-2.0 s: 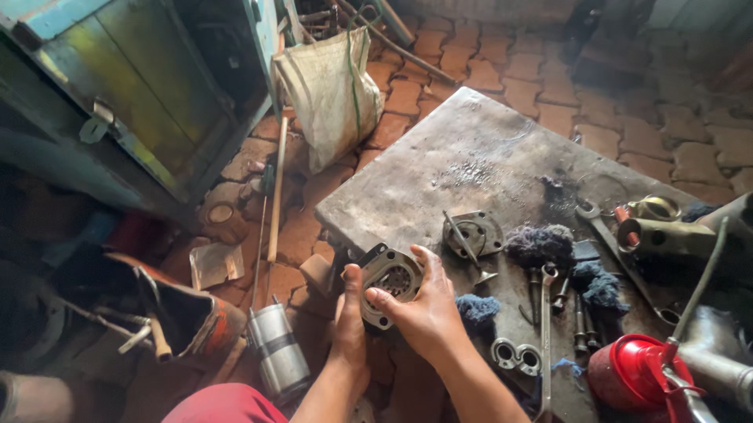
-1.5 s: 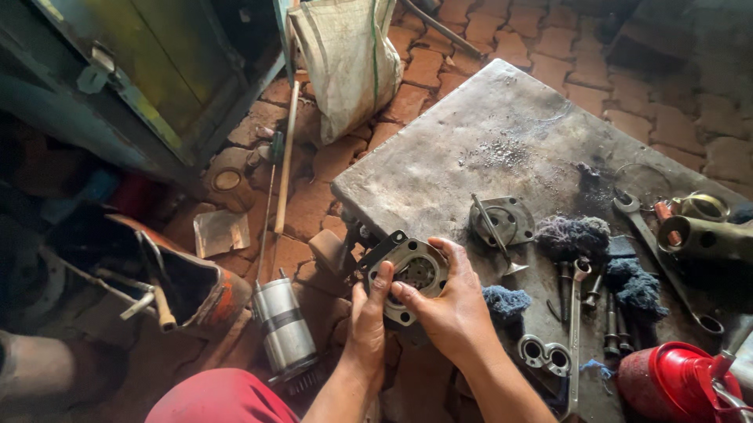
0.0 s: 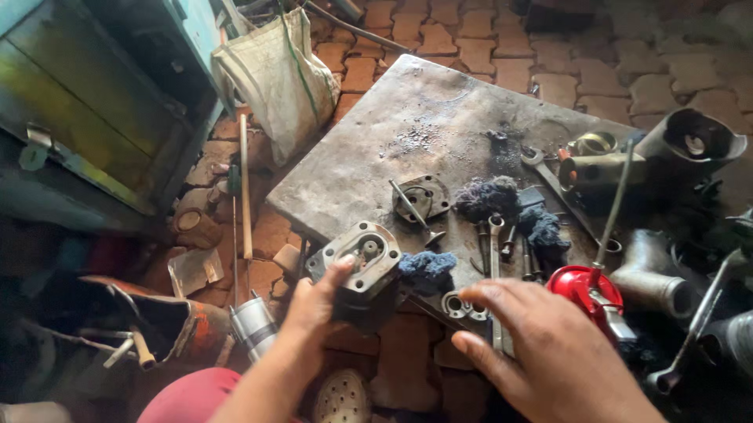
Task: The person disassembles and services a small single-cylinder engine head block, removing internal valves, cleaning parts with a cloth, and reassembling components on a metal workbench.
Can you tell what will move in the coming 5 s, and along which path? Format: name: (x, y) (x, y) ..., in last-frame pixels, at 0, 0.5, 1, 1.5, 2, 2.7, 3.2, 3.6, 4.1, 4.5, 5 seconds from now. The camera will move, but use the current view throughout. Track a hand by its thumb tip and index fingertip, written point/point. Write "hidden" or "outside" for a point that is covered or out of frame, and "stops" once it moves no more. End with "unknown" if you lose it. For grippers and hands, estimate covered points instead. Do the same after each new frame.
metal pump housing block: (359, 271) (326, 267) (337, 260) (344, 263) (337, 261) (339, 258) (333, 260) (333, 265) (338, 269) (337, 263) (338, 261)
figure-eight metal bushing: (464, 307) (464, 307) (464, 307) (464, 307) (433, 300) (430, 295) (371, 238) (333, 239) (331, 243) (333, 237) (337, 238)
left hand: (349, 262)/(359, 280) (315, 256)/(326, 268) (322, 254)/(318, 274) (334, 257)/(326, 269) (323, 252)/(331, 261) (326, 251)/(323, 259) (318, 242)/(328, 261) (297, 231)/(310, 262) (302, 234)/(293, 261) (304, 233)/(316, 261) (306, 233)/(316, 261)
right hand: (459, 341)/(467, 298) (427, 252)/(435, 220) (445, 266)/(451, 227) (424, 317)/(435, 277) (432, 332)/(424, 282) (427, 318)/(416, 282) (366, 262)/(350, 221) (339, 253)/(311, 226) (342, 257)/(308, 232) (346, 256)/(317, 216) (353, 245)/(336, 213)

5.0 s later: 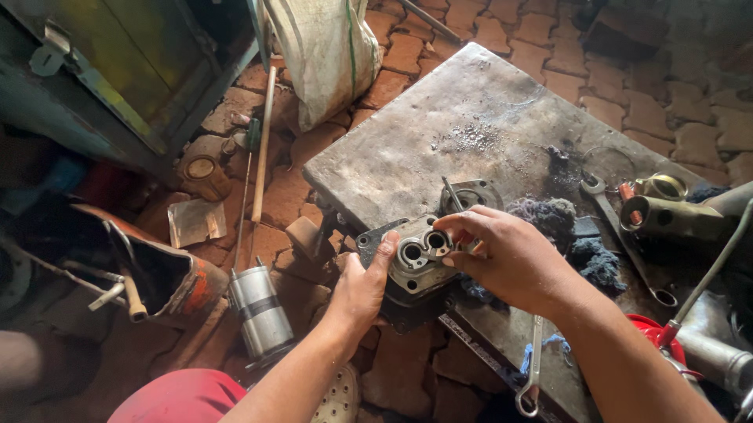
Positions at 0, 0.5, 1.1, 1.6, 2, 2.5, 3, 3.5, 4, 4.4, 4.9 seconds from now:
long-stemmed engine valve: (455, 200) (455, 200) (455, 200) (455, 200) (455, 200) (455, 200) (455, 200) (482, 241) (474, 238) (521, 245) (464, 205)
blue cleaning rag: (475, 289) (475, 289) (475, 289) (475, 289) (475, 289) (475, 289) (501, 297) (503, 331) stops
left hand: (392, 234)/(379, 262) (394, 237)/(378, 264) (394, 237)/(379, 264) (406, 243)/(406, 262) (408, 245)/(408, 265) (398, 241)/(385, 257) (394, 240)/(387, 256) (393, 240)/(388, 258) (394, 241)/(390, 262) (394, 240)/(384, 264) (393, 240)/(378, 260)
right hand: (447, 261)/(433, 221) (447, 269)/(416, 219) (450, 266)/(424, 224) (438, 248)/(426, 225) (442, 234)/(439, 223) (493, 253)/(500, 234) (511, 302)/(511, 293) (495, 272)/(506, 257) (485, 257)/(494, 252) (521, 220)/(506, 223) (445, 229)/(447, 224)

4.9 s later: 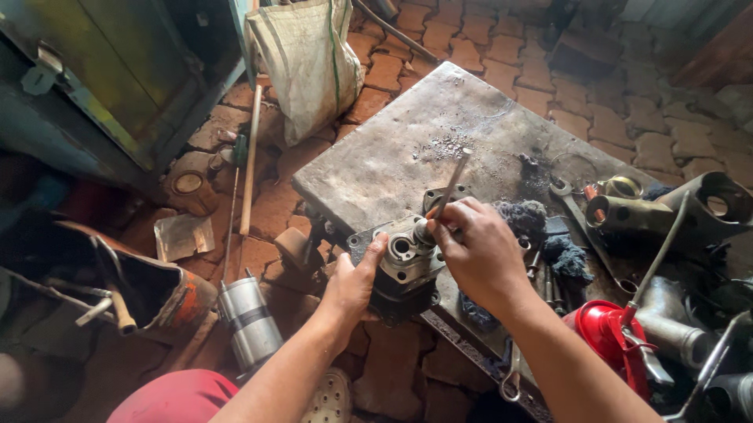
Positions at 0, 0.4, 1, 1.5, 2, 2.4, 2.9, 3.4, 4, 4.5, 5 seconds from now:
long-stemmed engine valve: (446, 197) (463, 200) (425, 215) (451, 180) (423, 201) (443, 195) (420, 222) (415, 220) (418, 223) (456, 197) (457, 210)
right hand: (431, 224)/(433, 220) (436, 223)/(438, 218) (422, 220)/(422, 215) (430, 213)/(430, 218) (412, 227)/(417, 223) (423, 225)/(426, 220) (411, 242)/(412, 232) (409, 245)/(405, 238) (408, 247)/(406, 236) (424, 225)/(427, 222) (436, 236)/(438, 231)

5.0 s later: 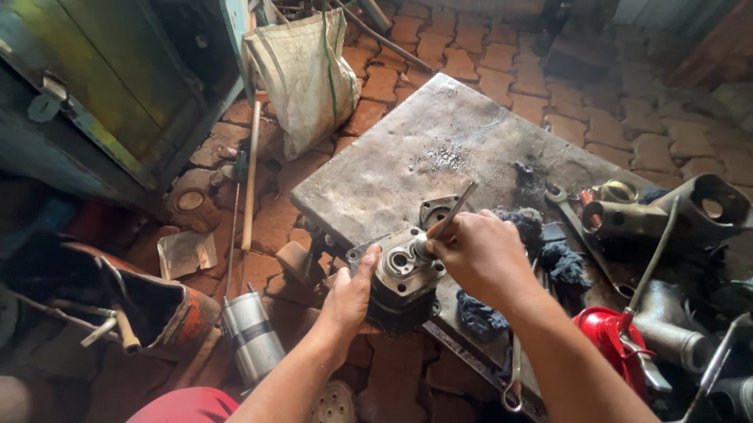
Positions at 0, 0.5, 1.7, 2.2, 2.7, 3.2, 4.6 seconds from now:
long-stemmed engine valve: (447, 219) (422, 216) (422, 225) (437, 214) (451, 205) (438, 215) (480, 207)
left hand: (374, 248)/(374, 270) (373, 248)/(366, 272) (375, 245)/(372, 273) (373, 248)/(371, 275) (373, 248)/(370, 275) (374, 244)/(368, 270) (391, 253)/(369, 268)
right hand: (428, 244)/(431, 239) (404, 240)/(414, 235) (416, 222)/(424, 228) (414, 227)/(417, 236) (418, 210)/(412, 219) (415, 215)/(428, 239) (459, 208)/(457, 220)

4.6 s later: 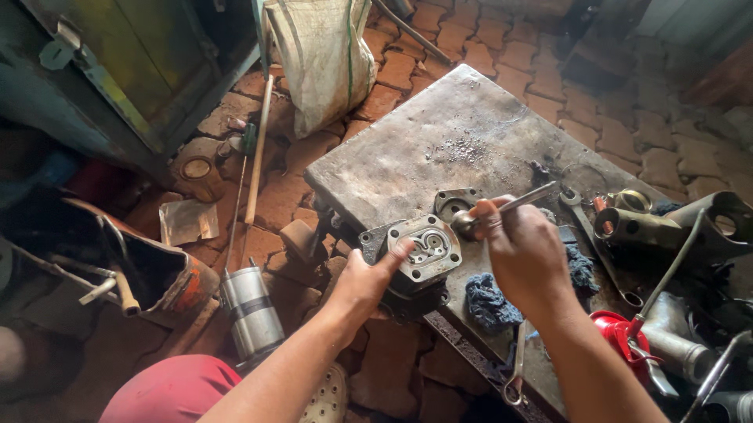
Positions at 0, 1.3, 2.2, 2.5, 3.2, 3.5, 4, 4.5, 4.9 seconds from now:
long-stemmed engine valve: (502, 208) (439, 222) (436, 218) (435, 223) (501, 265) (504, 259) (511, 268) (520, 278) (527, 288)
black rubber O-ring: (453, 210) (453, 210) (453, 210) (453, 210) (453, 210) (453, 210) (453, 210) (453, 210) (473, 289)
left hand: (408, 244)/(379, 258) (383, 231)/(378, 255) (386, 232)/(375, 258) (394, 233)/(378, 259) (404, 248)/(381, 262) (402, 248)/(375, 260) (403, 243)/(369, 254) (403, 250)/(387, 264) (401, 245)/(370, 255)
right hand: (482, 207)/(476, 219) (425, 223)/(433, 233) (421, 217)/(424, 236) (423, 226)/(424, 238) (484, 282)/(506, 294) (491, 276)/(509, 273) (467, 264)/(478, 241) (470, 230)/(476, 227) (487, 318)/(488, 307)

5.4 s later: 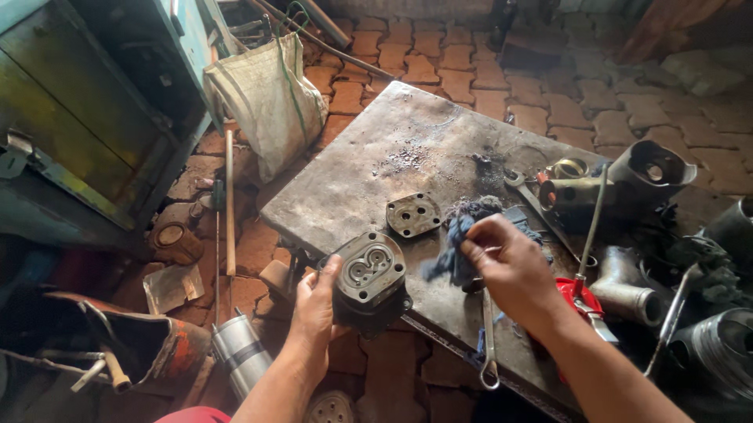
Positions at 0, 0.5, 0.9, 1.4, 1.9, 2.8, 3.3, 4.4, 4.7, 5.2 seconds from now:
metal pump housing block: (367, 280) (366, 277) (365, 279) (364, 286) (371, 277) (364, 275) (347, 268) stops
blue cleaning rag: (456, 250) (456, 228) (451, 242) (452, 246) (441, 251) (413, 271) (390, 291) (384, 294) (399, 281) (463, 247)
black rubber O-ring: (464, 230) (460, 212) (451, 222) (450, 226) (440, 232) (407, 239) (372, 267) (376, 278) (389, 281) (398, 285)
left hand: (334, 258)/(333, 269) (339, 262)/(318, 274) (343, 262)/(323, 272) (327, 264)/(359, 277) (339, 284)/(342, 284) (344, 273)/(321, 272) (346, 283)/(349, 268) (368, 298)/(377, 291) (365, 293)/(374, 292) (369, 291)/(375, 294)
right hand: (462, 247)/(464, 243) (455, 239)/(459, 231) (448, 253)/(454, 242) (446, 257)/(451, 248) (439, 263)/(445, 251) (403, 242)/(402, 241) (376, 262)/(371, 263) (366, 283)/(360, 267) (399, 247)/(397, 251) (483, 202)/(472, 206)

